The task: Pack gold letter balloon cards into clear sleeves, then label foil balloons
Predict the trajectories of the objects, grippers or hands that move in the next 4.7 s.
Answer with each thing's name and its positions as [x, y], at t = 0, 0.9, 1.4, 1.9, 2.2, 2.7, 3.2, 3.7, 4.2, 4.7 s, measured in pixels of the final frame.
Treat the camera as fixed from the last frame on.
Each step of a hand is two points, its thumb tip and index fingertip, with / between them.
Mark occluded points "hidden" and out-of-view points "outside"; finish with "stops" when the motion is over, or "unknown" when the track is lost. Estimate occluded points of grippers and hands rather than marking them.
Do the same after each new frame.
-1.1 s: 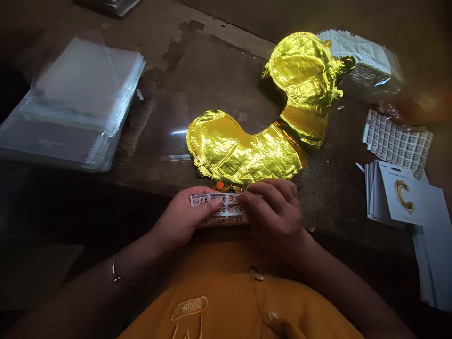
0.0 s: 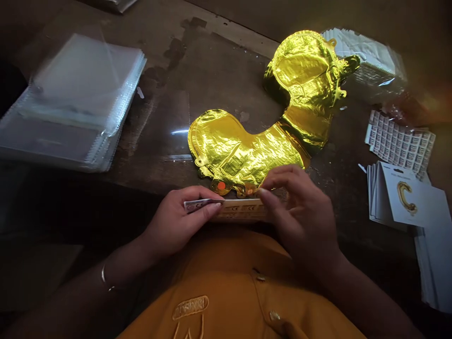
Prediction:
CE sticker sheet: [227, 209] [228, 211] [229, 212] [229, 212] [226, 211] [236, 208] [244, 213] [242, 213] [245, 212] [238, 208]
gold foil letter C balloon: [270, 151] [270, 151] [270, 151] [270, 151] [270, 148] [282, 138] [284, 135] [285, 111] [305, 80] [305, 80]
small CE sticker: [253, 191] [227, 174] [227, 174] hidden hidden hidden hidden hidden hidden hidden
left hand: [220, 205]/[221, 204] [212, 206]/[219, 205] [212, 205]/[218, 206] [212, 206]/[219, 206] [209, 208]/[217, 206] [217, 202]/[222, 201] [230, 199]/[228, 201] [231, 198]/[228, 202] [229, 203]/[232, 206] [231, 199]/[223, 198]
right hand: [261, 185]/[260, 188] [233, 170]/[234, 175] [231, 171]/[234, 176] [247, 165]/[240, 158] [237, 187]/[225, 175] [239, 150]/[255, 171] [252, 150]/[251, 148] [296, 108]/[291, 105] [317, 115]/[305, 112] [260, 192]/[259, 192]

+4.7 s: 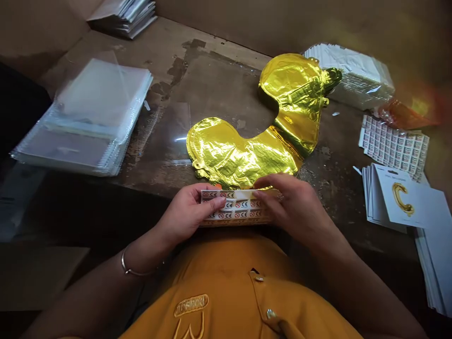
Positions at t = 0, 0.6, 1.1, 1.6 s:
CE sticker sheet: [234, 207] [225, 207] stops
right hand: [254, 193]/[253, 192] [237, 195]/[232, 194] [235, 197]/[231, 188] [235, 203]/[226, 196]

